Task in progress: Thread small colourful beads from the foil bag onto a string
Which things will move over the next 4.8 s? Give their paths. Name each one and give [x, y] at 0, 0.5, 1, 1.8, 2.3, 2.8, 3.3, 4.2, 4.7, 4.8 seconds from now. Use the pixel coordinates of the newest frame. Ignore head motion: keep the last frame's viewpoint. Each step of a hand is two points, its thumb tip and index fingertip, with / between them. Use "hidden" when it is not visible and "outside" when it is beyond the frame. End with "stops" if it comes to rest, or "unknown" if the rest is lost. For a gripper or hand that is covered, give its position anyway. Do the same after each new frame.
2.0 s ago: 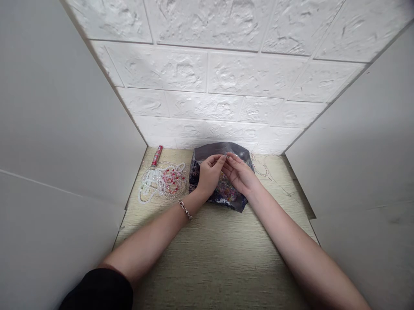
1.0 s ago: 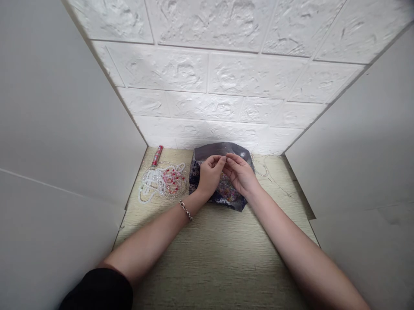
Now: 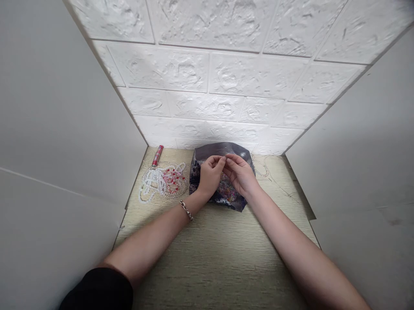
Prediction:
left hand: [225, 159]/[226, 161] [225, 158]/[226, 166] [226, 159]/[227, 166] [230, 161]/[231, 168] [232, 163]/[232, 169] [228, 161]/[229, 167] [224, 159]/[225, 165] stops
right hand: [228, 160]/[229, 157] [226, 161]/[226, 157] [231, 159]/[227, 161] [239, 158]/[237, 162] [246, 169]/[243, 167] [233, 173]/[236, 179] [233, 166]/[232, 173] [240, 174]/[235, 176] [239, 178]/[232, 179] [237, 179]/[232, 180]

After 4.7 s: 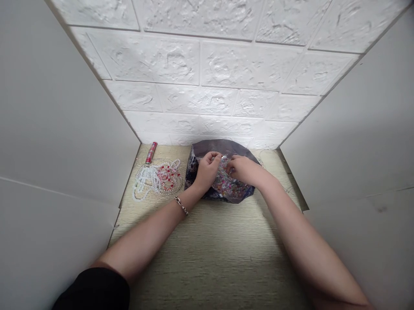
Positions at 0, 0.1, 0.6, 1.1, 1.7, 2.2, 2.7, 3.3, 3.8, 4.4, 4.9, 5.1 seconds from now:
left hand: [222, 156]/[222, 158] [222, 156]/[222, 158] [223, 156]/[224, 159] [228, 159]/[229, 162] stops
right hand: [234, 173]/[227, 174] [232, 174]/[227, 175] [227, 169]/[225, 172] [231, 154]/[228, 154] [232, 155]/[231, 153] [231, 156]/[231, 153] [230, 158]/[229, 155] [232, 155]/[231, 154] [233, 155]/[231, 154] [232, 155]/[231, 154] [231, 157]/[230, 155] [229, 159]/[229, 157]

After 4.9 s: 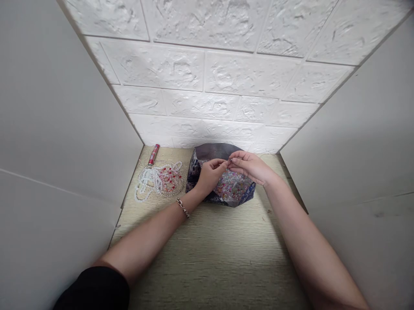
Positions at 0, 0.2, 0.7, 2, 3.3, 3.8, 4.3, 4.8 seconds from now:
left hand: [229, 163]/[230, 165] [229, 164]/[231, 166] [226, 161]/[228, 166] [221, 167]/[221, 171] [228, 163]/[231, 162] [228, 162]/[232, 162] [228, 162]/[230, 161] [226, 161]/[226, 167]
right hand: [232, 160]/[231, 158] [231, 162]/[230, 160] [230, 160]/[231, 164] [231, 174]/[230, 176] [230, 159]/[228, 155] [230, 160]/[228, 157] [228, 161]/[226, 157] [226, 157]/[225, 157]

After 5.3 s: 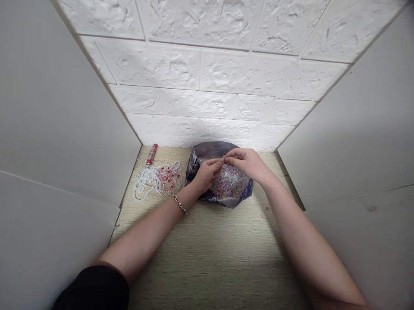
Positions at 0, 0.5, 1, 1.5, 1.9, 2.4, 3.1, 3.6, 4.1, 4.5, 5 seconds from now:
right hand: [226, 160]/[225, 160] [227, 159]/[224, 160] [229, 158]/[226, 159] [229, 158]/[227, 162] [228, 157]/[227, 161] [231, 158]/[227, 160] [235, 158]/[231, 157] [231, 159]/[227, 157] stops

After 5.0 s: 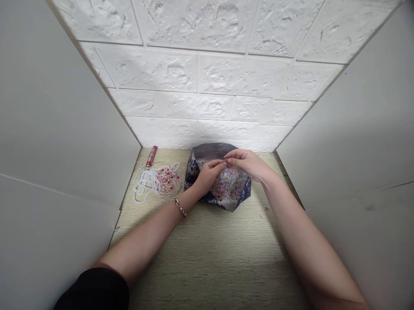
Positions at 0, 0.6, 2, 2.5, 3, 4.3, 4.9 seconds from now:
left hand: [227, 164]/[228, 166] [228, 164]/[229, 170] [227, 165]/[228, 167] [226, 164]/[226, 167] [220, 164]/[219, 167] [222, 161]/[219, 164] [224, 162]/[225, 164]
right hand: [228, 162]/[226, 158] [228, 165]/[225, 162] [286, 124]/[276, 109] unknown

